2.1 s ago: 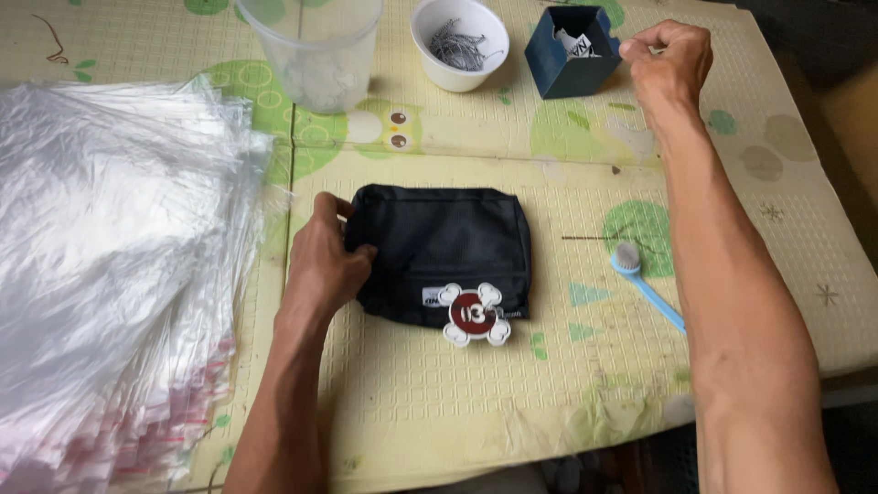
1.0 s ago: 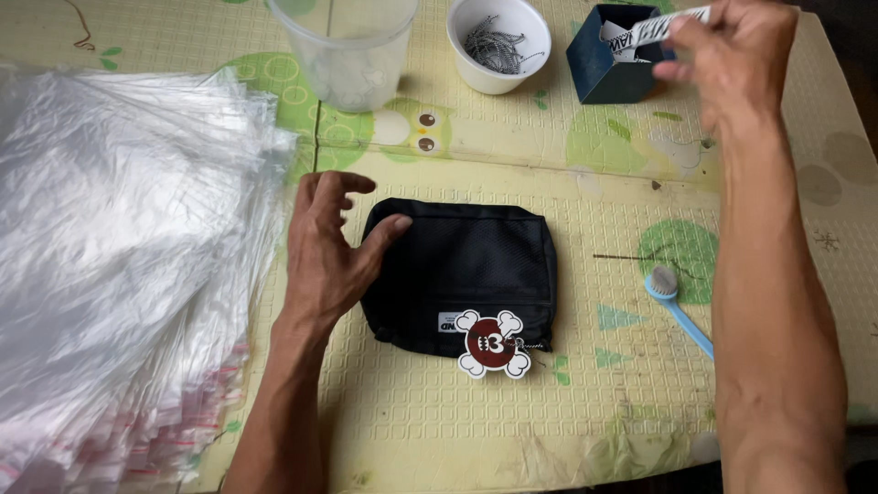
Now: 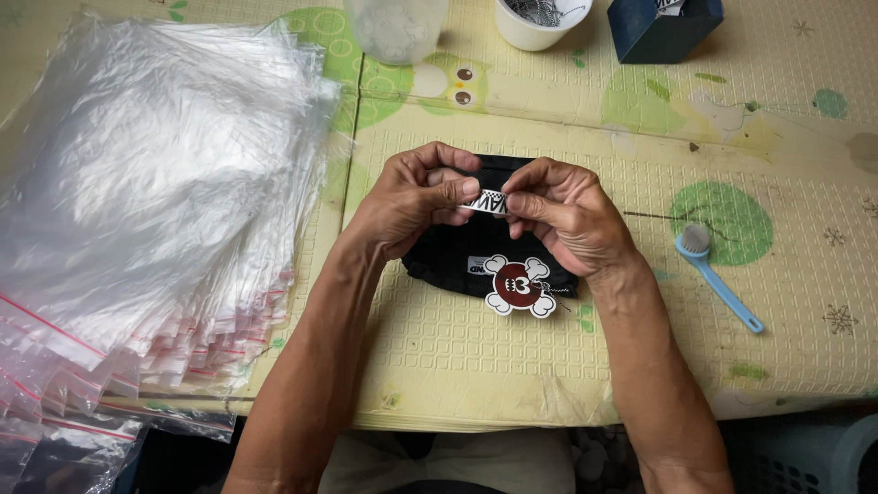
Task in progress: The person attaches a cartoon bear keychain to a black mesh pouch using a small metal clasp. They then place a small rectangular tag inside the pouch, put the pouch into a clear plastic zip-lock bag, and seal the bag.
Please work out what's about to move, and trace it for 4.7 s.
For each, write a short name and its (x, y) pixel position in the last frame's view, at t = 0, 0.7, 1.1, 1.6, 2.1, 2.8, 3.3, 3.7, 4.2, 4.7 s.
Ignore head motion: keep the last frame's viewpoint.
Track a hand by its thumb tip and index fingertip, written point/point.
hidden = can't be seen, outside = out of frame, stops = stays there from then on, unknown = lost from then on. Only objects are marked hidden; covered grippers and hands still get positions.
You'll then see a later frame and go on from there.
black pouch with cartoon keychain: (491, 236) (491, 236) (489, 222) (491, 221) (491, 221) (491, 221) (494, 224) (512, 246) (532, 256) (550, 271)
small white rectangular lettered tag: (486, 202) (489, 212) (487, 212) (482, 210) (488, 212) (472, 217) (472, 227) (507, 292) stops
clear zip-lock bag with red seal: hidden hidden hidden hidden hidden hidden hidden (137, 206) (141, 190) (259, 199)
left hand: (476, 183)/(473, 168) (464, 216)/(470, 197) (465, 214)/(474, 195) (470, 203)/(468, 205) (478, 201)/(476, 194) (449, 221)/(454, 204) (459, 224)/(439, 185) (312, 145)/(308, 118) (147, 172)/(136, 166) (256, 127)/(239, 154)
right hand: (507, 197)/(507, 189) (512, 204)/(500, 199) (512, 214)/(515, 201) (504, 210)/(511, 210) (506, 206)/(511, 198) (500, 207)/(486, 198) (524, 230)/(541, 190) (550, 253)/(578, 217) (572, 263)/(603, 233) (592, 279)/(622, 250)

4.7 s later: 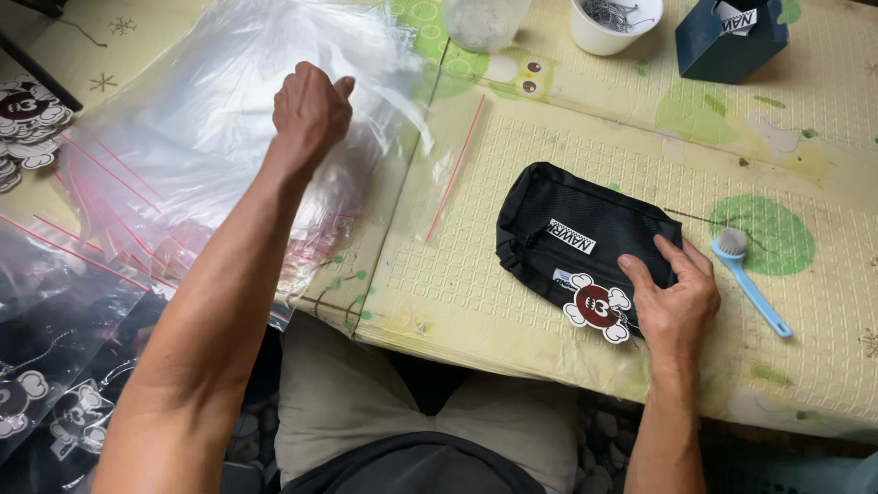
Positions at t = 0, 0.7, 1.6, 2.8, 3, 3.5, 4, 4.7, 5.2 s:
black pouch with cartoon keychain: (587, 246) (588, 244) (594, 252) (554, 225) (563, 223) (559, 229) (545, 231) (536, 224) (498, 219)
small white rectangular lettered tag: (571, 236) (571, 236) (576, 247) (534, 218) (547, 216) (542, 217) (522, 222) (521, 214) hidden
clear zip-lock bag with red seal: (350, 137) (353, 124) (373, 158) (414, 159) (413, 150) (417, 148) (408, 160) (423, 185) (399, 184)
left hand: (354, 85)/(337, 104) (440, 174)/(436, 178) (466, 198)/(469, 193) (489, 223)/(493, 221) (481, 222)/(489, 222) (478, 221)/(482, 215) (491, 226)/(486, 227) (508, 238)/(508, 239) (514, 217)/(492, 202)
right hand: (626, 259)/(659, 236) (623, 256)/(661, 237) (649, 277)/(687, 240) (609, 243)/(646, 217) (620, 240)/(657, 218) (613, 248)/(649, 232) (599, 255)/(636, 231) (597, 238)/(633, 214) (557, 238)/(587, 211)

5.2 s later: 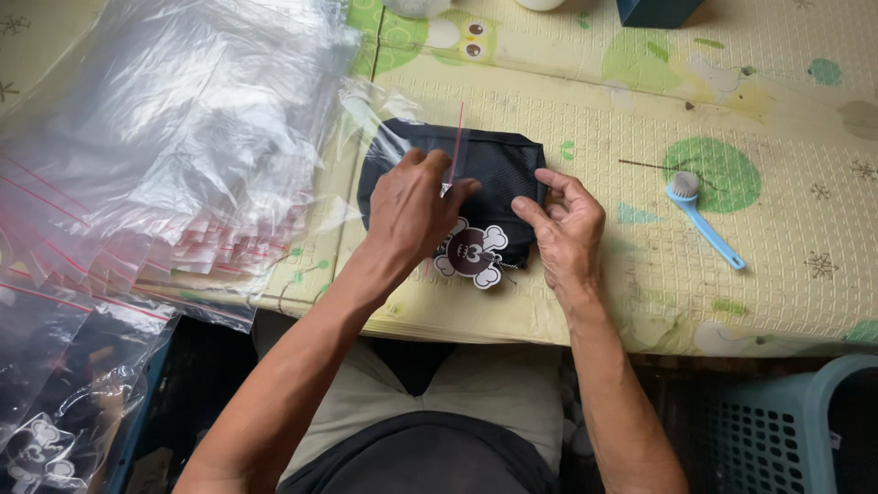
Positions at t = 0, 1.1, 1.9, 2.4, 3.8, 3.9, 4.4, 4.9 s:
black pouch with cartoon keychain: (454, 192) (466, 211) (480, 197) (472, 194) stops
clear zip-lock bag with red seal: (343, 165) (369, 174) (396, 156) (388, 157) (391, 155) stops
left hand: (468, 187)/(445, 174) (484, 177)/(479, 177) (460, 287)/(450, 258) (440, 273)/(444, 259) (462, 217)/(459, 224) (460, 213)/(457, 222) (459, 220)/(459, 222) (464, 238)/(464, 241)
right hand: (515, 204)/(542, 175) (531, 219)/(554, 186) (536, 216)/(557, 200) (503, 251)/(548, 200) (495, 237)/(491, 225) (493, 239)/(491, 226) (525, 230)/(542, 202) (523, 230)/(545, 200)

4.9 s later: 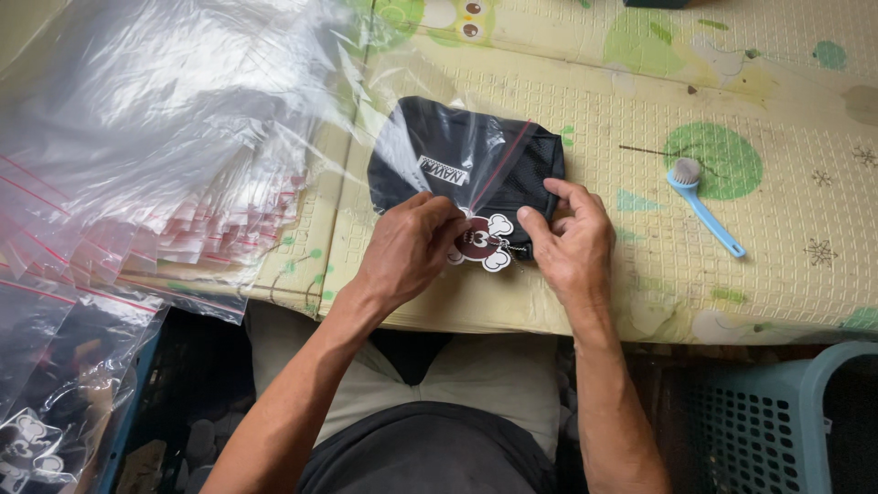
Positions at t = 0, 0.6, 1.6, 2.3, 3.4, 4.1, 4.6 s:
black pouch with cartoon keychain: (466, 174) (465, 165) (463, 165) (457, 155) (421, 129) (440, 164) (436, 156)
small white rectangular lettered tag: (443, 170) (441, 162) (438, 160) (431, 142) (399, 123) (415, 158) (415, 158)
clear zip-lock bag with red seal: (388, 144) (390, 138) (394, 138) (438, 154) (449, 164) (461, 186) (463, 168)
left hand: (462, 224)/(461, 227) (466, 223)/(465, 227) (459, 249)/(479, 225) (501, 275)/(525, 256) (500, 213)/(496, 177) (423, 162)/(377, 95) (477, 168)/(471, 121)
right hand: (522, 215)/(545, 185) (518, 212)/(543, 182) (522, 211)/(544, 187) (565, 179)/(526, 181) (592, 141)/(622, 139) (587, 101)/(614, 70) (473, 145)/(498, 109)

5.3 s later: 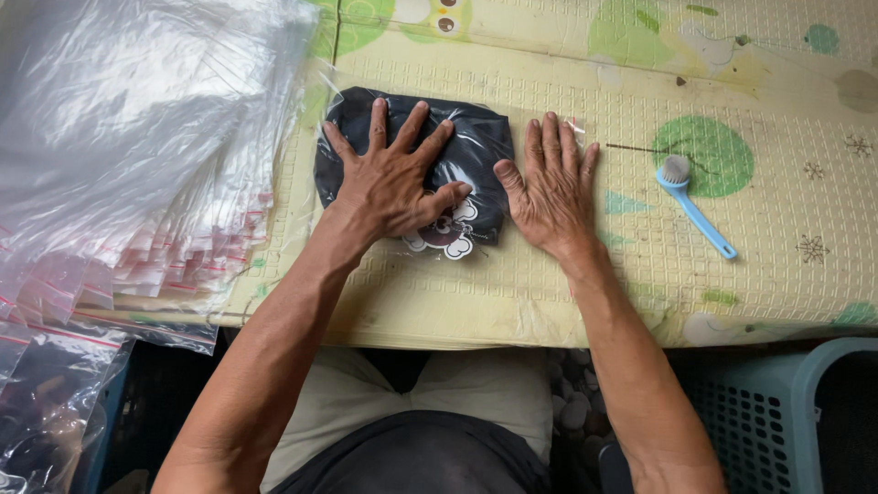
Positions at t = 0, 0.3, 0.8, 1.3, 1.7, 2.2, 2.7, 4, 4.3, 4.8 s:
left hand: (469, 185)/(448, 126) (540, 175)/(539, 105) (558, 220)/(564, 158) (562, 218)/(562, 160) (565, 213)/(560, 161) (567, 200)/(558, 153) (543, 111)/(547, 119) (575, 109)/(563, 115) (579, 111)/(563, 113) (566, 118)/(562, 121)
right hand: (502, 161)/(531, 123) (589, 119)/(605, 105) (570, 132)/(582, 115) (579, 122)/(581, 109) (583, 115)/(593, 104) (580, 108)/(592, 100) (575, 113)/(598, 97) (571, 124)/(571, 130) (573, 129)/(576, 142) (578, 138)/(580, 155)

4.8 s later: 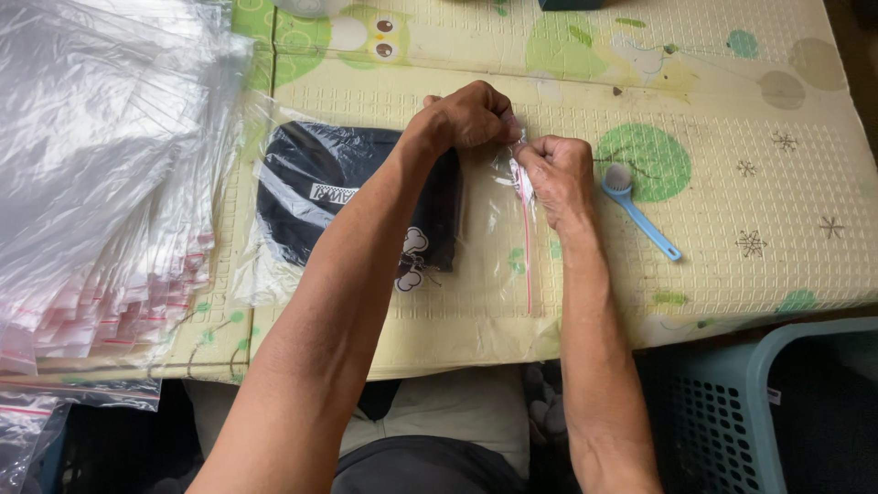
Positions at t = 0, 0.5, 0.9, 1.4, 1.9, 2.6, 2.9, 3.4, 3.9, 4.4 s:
left hand: (507, 136)/(503, 139) (486, 132)/(508, 148) (479, 131)/(505, 148) (481, 133)/(510, 148) (474, 133)/(503, 151) (483, 136)/(509, 149) (501, 140)/(510, 145) (523, 138)/(488, 132) (520, 137)/(495, 138) (516, 144)/(489, 136)
right hand: (519, 154)/(522, 171) (520, 175)/(519, 188) (515, 198)/(511, 207) (514, 233)/(514, 245) (519, 280)/(513, 299) (525, 314)/(521, 332) (529, 314)/(518, 328) (504, 198)/(525, 176) (510, 189)/(519, 187) (517, 176)/(517, 180)

